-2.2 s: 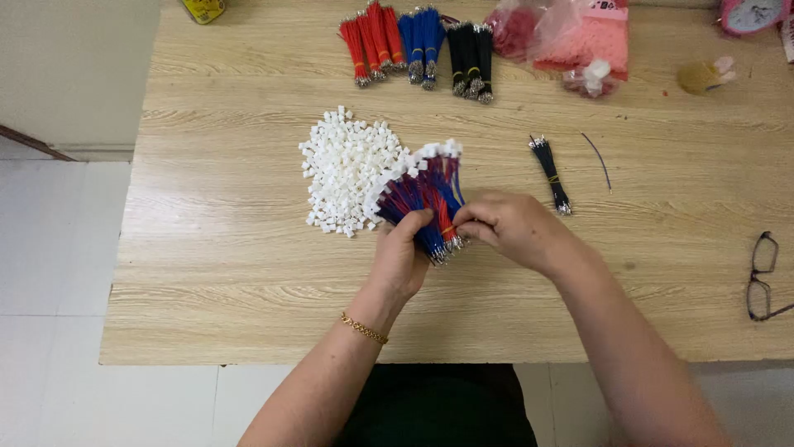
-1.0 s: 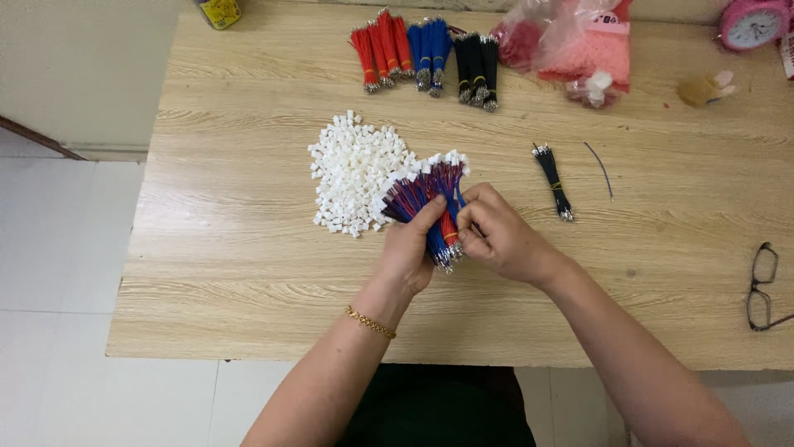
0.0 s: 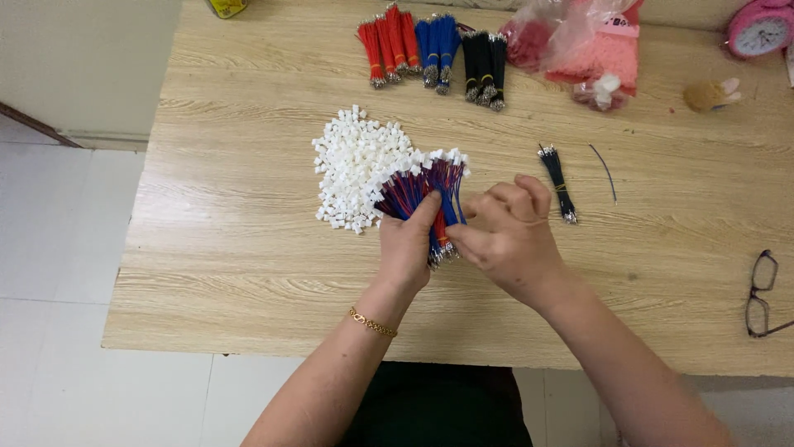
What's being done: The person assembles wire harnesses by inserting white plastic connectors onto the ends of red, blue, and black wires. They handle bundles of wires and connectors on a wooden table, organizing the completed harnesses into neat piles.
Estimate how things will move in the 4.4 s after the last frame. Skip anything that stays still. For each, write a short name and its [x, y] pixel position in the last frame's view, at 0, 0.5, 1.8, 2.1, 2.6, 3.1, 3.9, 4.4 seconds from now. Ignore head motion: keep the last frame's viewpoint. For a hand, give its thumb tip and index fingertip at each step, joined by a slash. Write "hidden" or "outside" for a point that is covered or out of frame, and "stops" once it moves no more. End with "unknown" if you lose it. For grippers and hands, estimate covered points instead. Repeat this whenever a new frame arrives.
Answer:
large bundle of red, blue and black wire harnesses: [426, 204] [425, 205] [404, 193] [401, 190] [410, 185] [413, 193] stops
yellow rubber band: [444, 237] hidden [455, 239] [456, 245] [457, 226] [476, 215] [483, 218] [471, 221]
left hand: [449, 185]/[437, 195] [443, 199]/[435, 201] [413, 168]/[397, 181] [403, 167]/[384, 180] [428, 175]/[414, 179] [440, 182]/[419, 191] [430, 177]/[423, 184] [417, 185]/[406, 185]
right hand: [448, 235]/[456, 235] [452, 233]/[459, 235] [474, 263]/[462, 253] [474, 260]/[466, 267] [451, 235]/[465, 249] [493, 207]/[505, 200] [510, 206]/[502, 201] [469, 227]/[473, 218]

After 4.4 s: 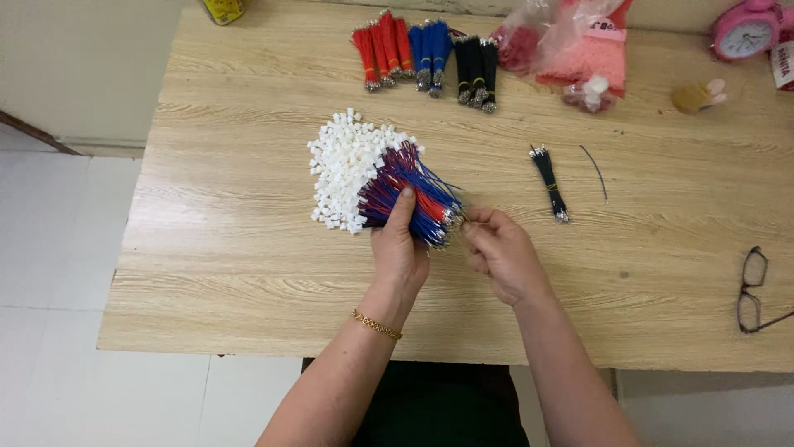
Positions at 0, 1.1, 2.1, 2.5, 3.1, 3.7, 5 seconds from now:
large bundle of red, blue and black wire harnesses: [406, 196] [413, 199] [418, 201] [426, 205] [421, 206] [417, 211] [401, 215]
yellow rubber band: [463, 219] [469, 219] [474, 219] [484, 219] [476, 224] [466, 229] hidden
left hand: [410, 183]/[399, 184] [418, 193]/[411, 187] [430, 197]/[420, 193] [442, 203]/[432, 197] [443, 202]/[425, 196] [444, 208]/[423, 206] [424, 210]/[403, 211]
right hand: [461, 225]/[465, 216] [466, 224]/[465, 214] [477, 220]/[479, 225] [496, 200]/[505, 221] [479, 222]/[482, 222] [470, 235]/[475, 224] [539, 205]/[538, 214]

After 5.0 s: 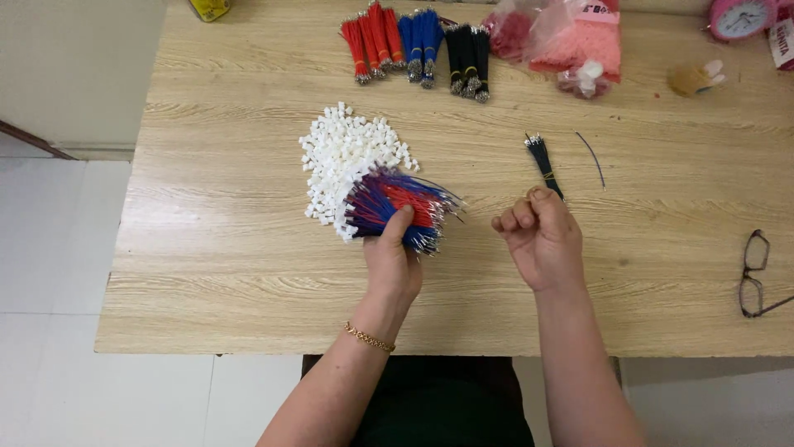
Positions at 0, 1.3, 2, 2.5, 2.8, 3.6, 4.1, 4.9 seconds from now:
large bundle of red, blue and black wire harnesses: [395, 209] [453, 233] [449, 239] [446, 242] [447, 238] [438, 241] stops
banded bundle of black wires: [545, 170] [545, 170] [545, 170] [545, 170] [545, 167] [567, 154] [583, 161] [583, 161]
small yellowish plastic cup: [691, 78] [691, 78] [687, 72] [649, 103] stops
left hand: [417, 203]/[397, 205] [469, 247]/[460, 237] unknown
right hand: [534, 194]/[534, 204] [689, 106]/[694, 110] [705, 59]/[705, 62] [660, 105]/[661, 99] [532, 181]/[530, 175] [564, 157]/[573, 155] [508, 173]/[517, 156] [453, 223]/[462, 212]

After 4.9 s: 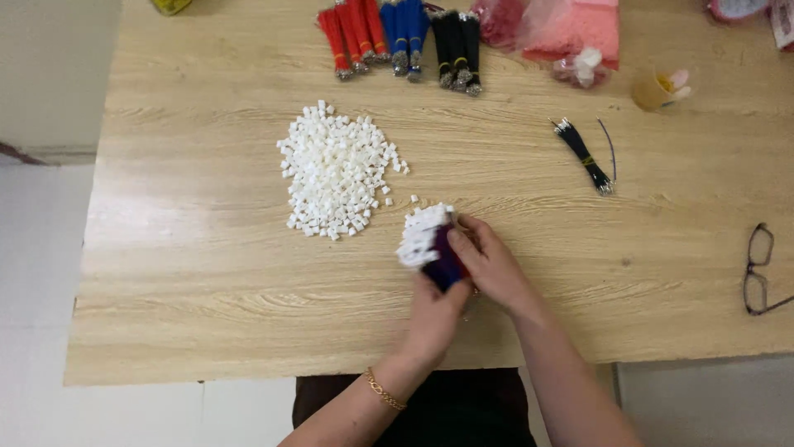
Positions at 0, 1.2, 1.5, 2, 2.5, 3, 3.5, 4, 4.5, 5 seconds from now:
large bundle of red, blue and black wire harnesses: [434, 251] [501, 234] [513, 217] [473, 204] [443, 207] [436, 234] [426, 256] stops
pile of white plastic connectors: [336, 170] [336, 170] [333, 168] [315, 166] [319, 172] stops
left hand: [471, 273]/[457, 255] [424, 254]/[439, 233] [430, 202]/[435, 172] [375, 180]/[387, 158] [421, 214]/[410, 179] [424, 220]/[423, 175] [421, 226]/[413, 180] [405, 240]/[402, 191] [393, 249]/[395, 199] [397, 243]/[396, 198]
right hand: [449, 230]/[458, 215] [486, 231]/[492, 218] [502, 214]/[507, 205] [464, 202]/[467, 193] [442, 196]/[455, 178] [433, 218]/[442, 189] [422, 215]/[437, 194] [420, 220]/[433, 207] [439, 201]/[440, 194] [448, 190]/[448, 187]

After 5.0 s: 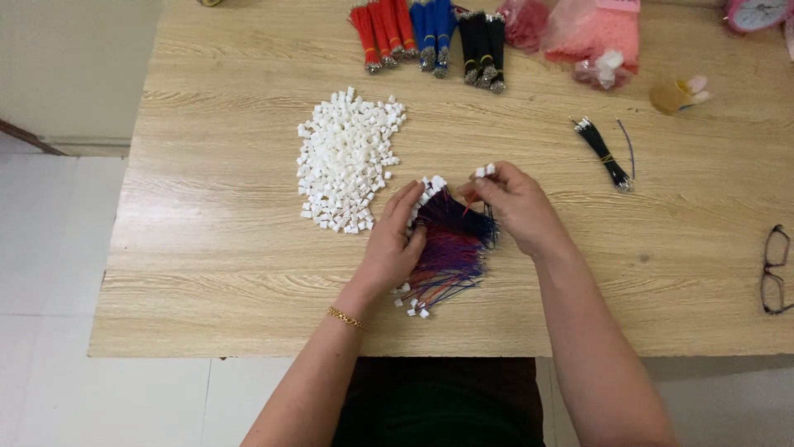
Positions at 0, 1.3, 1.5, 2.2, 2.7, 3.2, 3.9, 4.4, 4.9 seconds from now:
large bundle of red, blue and black wire harnesses: [444, 246] [454, 243] [454, 243] [454, 243] [454, 243] [460, 237] [464, 235] stops
small bunch of a few wire harnesses: [486, 196] [524, 180] [506, 182] [564, 138] [534, 111] [500, 109] stops
handful of wire harnesses with white connectors: hidden hidden hidden hidden hidden hidden [518, 155] [485, 175] [511, 149]
left hand: [422, 229]/[424, 184] [446, 243]/[446, 221] [446, 243]/[446, 215] [445, 243]/[446, 224] [444, 240]/[446, 218] [431, 200]/[427, 178] [434, 198]/[439, 177] [436, 202]/[438, 185] [436, 203]/[440, 188]
right hand: [475, 179]/[474, 176] [515, 161]/[510, 159] [481, 173]/[494, 185] [583, 113]/[569, 112] [513, 126]/[509, 120] [493, 142]/[496, 126] [527, 136]/[519, 134] [480, 167]/[478, 158] [495, 157]/[499, 147]

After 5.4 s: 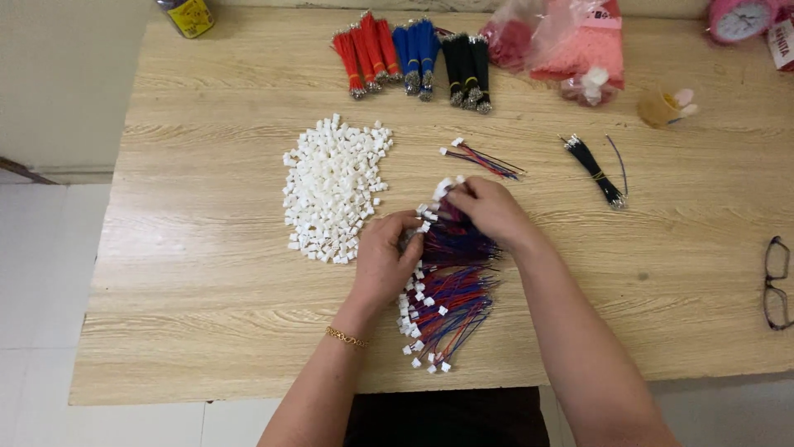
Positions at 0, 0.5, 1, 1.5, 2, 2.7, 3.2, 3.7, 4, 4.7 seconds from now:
handful of wire harnesses with white connectors: [457, 202] [460, 203] [480, 197] [455, 211] [462, 204] [485, 185] [493, 187] [487, 185] [521, 179] [586, 161]
left hand: [420, 237]/[422, 224] [417, 239]/[419, 225] [425, 245]/[427, 230] [419, 233]/[418, 222] [416, 232]/[414, 210] [418, 242]/[439, 235] [418, 240]/[440, 236] [464, 280]/[461, 240] [450, 274]/[458, 239] [444, 272]/[459, 251]
right hand: [446, 198]/[456, 202] [449, 196]/[456, 196] [457, 193]/[460, 202] [436, 237]/[449, 210] [449, 201]/[452, 190] [464, 192]/[475, 180] [477, 183]/[481, 179] [466, 184]/[466, 174] [506, 165]/[503, 169] [577, 138]/[564, 146]

